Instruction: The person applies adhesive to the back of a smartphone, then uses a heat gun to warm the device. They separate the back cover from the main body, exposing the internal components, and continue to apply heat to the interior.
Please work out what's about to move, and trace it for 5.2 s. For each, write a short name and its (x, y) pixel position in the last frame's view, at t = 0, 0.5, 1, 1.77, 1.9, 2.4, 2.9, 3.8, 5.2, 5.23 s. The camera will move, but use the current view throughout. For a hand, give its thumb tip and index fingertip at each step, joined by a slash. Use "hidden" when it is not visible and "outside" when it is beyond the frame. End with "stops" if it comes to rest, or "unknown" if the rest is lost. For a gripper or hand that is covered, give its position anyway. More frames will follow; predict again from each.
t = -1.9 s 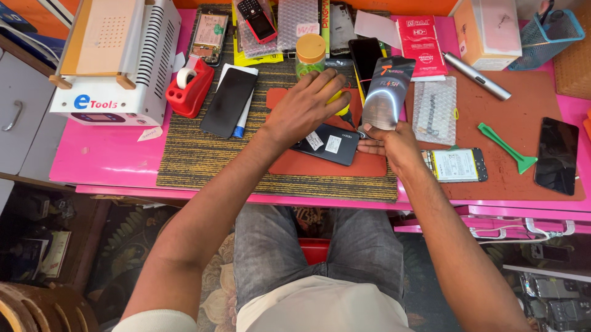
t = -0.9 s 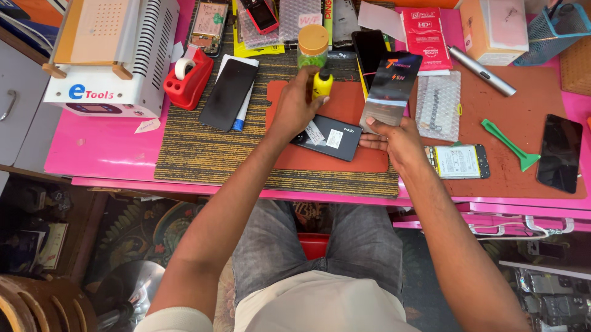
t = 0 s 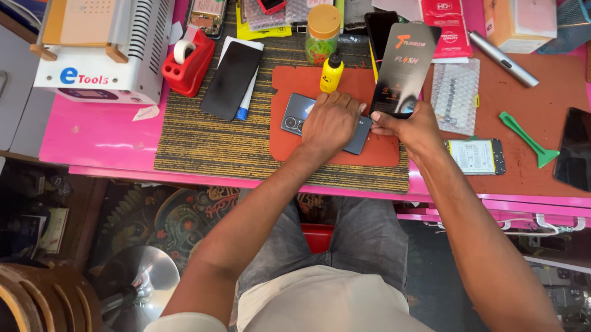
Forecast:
dark blue Oppo smartphone with white stickers: (325, 123) (325, 123) (324, 122) (323, 120) (324, 120) (323, 120) (319, 131) (313, 128) (318, 124) (319, 125)
glossy black plastic sheet with orange FLASH print: (403, 71) (404, 72) (406, 74) (405, 85) (405, 86) (392, 97) (391, 116) (380, 110) (399, 119) (398, 119)
left hand: (362, 107)/(352, 111) (362, 108)/(352, 111) (361, 106)/(351, 110) (361, 104)/(351, 107) (361, 102)/(352, 106) (359, 95)/(349, 102) (355, 118)/(343, 119) (342, 106)/(332, 113) (340, 90)/(331, 108) (340, 89)/(330, 108)
right hand: (374, 116)/(379, 109) (374, 115)/(379, 109) (373, 116)/(379, 110) (368, 127)/(376, 116) (367, 128)/(371, 118) (360, 141)/(372, 124) (369, 134)/(373, 129) (362, 127)/(371, 119) (358, 149)/(365, 138) (358, 149)/(366, 138)

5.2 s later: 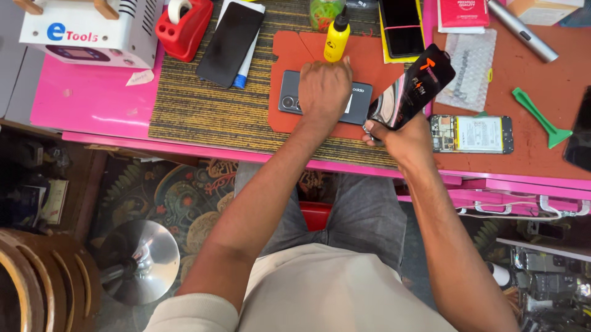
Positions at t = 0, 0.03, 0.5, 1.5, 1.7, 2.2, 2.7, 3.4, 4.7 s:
dark blue Oppo smartphone with white stickers: (325, 97) (326, 98) (340, 91) (343, 95) (346, 95) (342, 99) (338, 99) (334, 102) (337, 105)
glossy black plastic sheet with orange FLASH print: (411, 92) (411, 93) (441, 69) (393, 76) (387, 83) (402, 83) (403, 72) (400, 72) (401, 66)
left hand: (349, 60)/(339, 81) (349, 60)/(338, 80) (358, 85)/(350, 65) (349, 118)/(347, 80) (343, 104)/(346, 75) (335, 100)/(342, 73) (370, 117)/(367, 71) (372, 109)/(368, 76) (363, 88)/(369, 77)
right hand: (366, 124)/(374, 113) (366, 124)/(374, 113) (388, 97)/(395, 87) (367, 105)/(381, 88) (352, 114)/(381, 83) (363, 107)/(367, 99) (381, 90)/(377, 104) (383, 87)/(376, 100) (382, 84)/(383, 90)

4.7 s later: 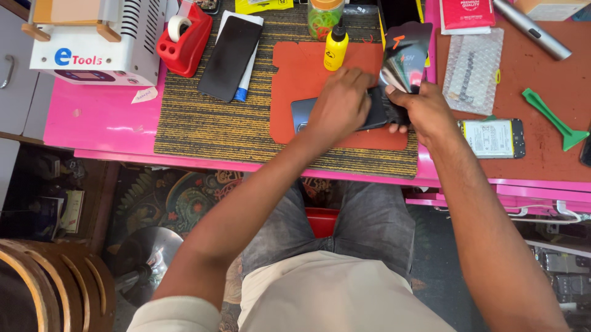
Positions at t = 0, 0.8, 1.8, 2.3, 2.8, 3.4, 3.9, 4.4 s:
dark blue Oppo smartphone with white stickers: (339, 112) (342, 118) (348, 131) (347, 130) (349, 130) (350, 131) (351, 130) (345, 128)
glossy black plastic sheet with orange FLASH print: (404, 70) (386, 64) (392, 85) (383, 82) (379, 79) (374, 78) (357, 76) (354, 72)
left hand: (365, 94)/(371, 83) (367, 137)/(342, 92) (365, 158)/(351, 108) (364, 157)/(349, 111) (359, 156)/(351, 106) (346, 151)/(336, 108) (349, 153)/(338, 105) (324, 82)/(289, 32)
right hand: (385, 89)/(386, 95) (379, 87)/(379, 88) (393, 108)/(399, 110) (383, 106)/(385, 106) (384, 102)/(391, 109) (379, 106)/(381, 107) (364, 101)/(366, 96) (363, 102)/(366, 103)

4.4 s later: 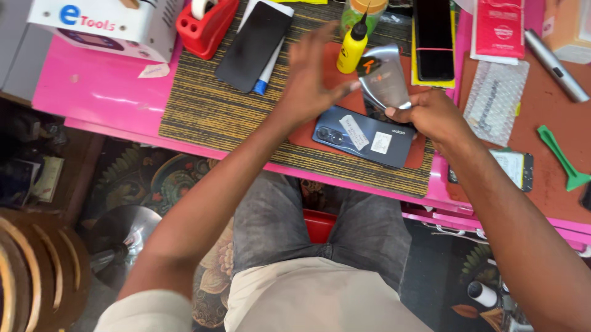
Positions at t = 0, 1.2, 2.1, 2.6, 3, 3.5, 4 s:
yellow squeeze bottle with black nozzle: (352, 49) (329, 63) (303, 52) stops
dark blue Oppo smartphone with white stickers: (363, 136) (363, 136) (365, 135) (376, 139) stops
glossy black plastic sheet with orange FLASH print: (383, 81) (384, 80) (388, 79) (409, 88) (399, 80) (393, 73) (389, 71)
left hand: (356, 87)/(332, 27) (331, 82)/(332, 51) (334, 150)/(331, 92) (338, 143)/(351, 98) (338, 144)/(351, 101) stops
right hand: (387, 113)/(388, 114) (389, 111)/(389, 111) (388, 116)/(388, 107) (398, 126)/(398, 112) (384, 115)/(384, 100) (379, 109)/(379, 95) (377, 107)/(378, 94)

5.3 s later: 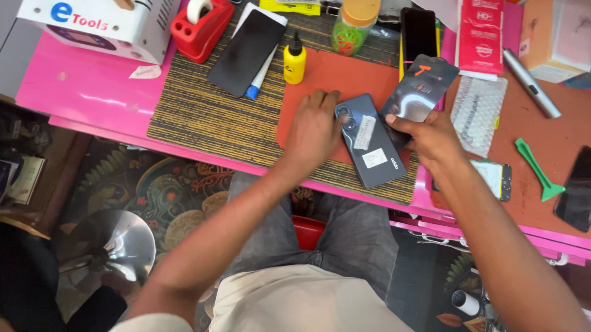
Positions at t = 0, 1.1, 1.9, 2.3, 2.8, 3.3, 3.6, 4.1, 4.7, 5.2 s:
dark blue Oppo smartphone with white stickers: (369, 141) (374, 125) (372, 120) (369, 122) (378, 113) (365, 121) (365, 117) (358, 120) stops
glossy black plastic sheet with orange FLASH print: (417, 97) (444, 124) (439, 124) (429, 135) (429, 135) (429, 135) (429, 122) (426, 107) (419, 92) (429, 101)
left hand: (343, 120)/(336, 93) (380, 163)/(387, 112) (382, 155)/(380, 106) (371, 162)/(368, 113) (405, 134)/(400, 133) (366, 155)/(356, 103) (365, 147)/(349, 95) (370, 146)/(338, 92) stops
right hand: (391, 119)/(394, 111) (399, 128)/(407, 125) (467, 135)/(477, 128) outside/(579, 216) (520, 190)/(497, 194) (440, 150)/(445, 138) (422, 126)/(419, 126) (379, 118)/(388, 115) (382, 106)/(383, 110) (386, 109)/(394, 110)

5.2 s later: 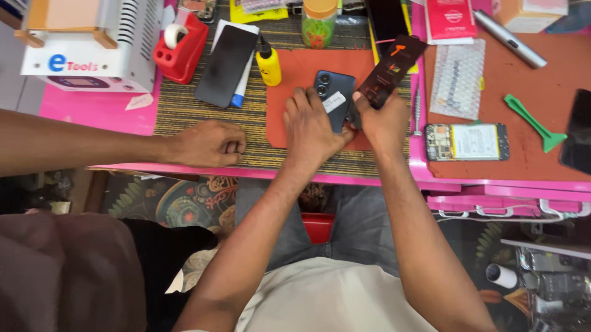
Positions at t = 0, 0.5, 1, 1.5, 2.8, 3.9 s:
dark blue Oppo smartphone with white stickers: (331, 107) (325, 106) (320, 112) (320, 112) (320, 112) (315, 97)
glossy black plastic sheet with orange FLASH print: (389, 77) (379, 97) (379, 97) (379, 97) (379, 97) (361, 26)
left hand: (347, 130)/(309, 89) (342, 130)/(320, 87) (418, 174)/(428, 161) (390, 180)/(396, 165) (23, 70)/outside (323, 96)/(302, 75)
right hand: (358, 94)/(367, 94) (554, 119)/(509, 143) (537, 144)/(473, 171) (501, 130)/(444, 162) (399, 140)/(393, 133) (391, 99)/(390, 85)

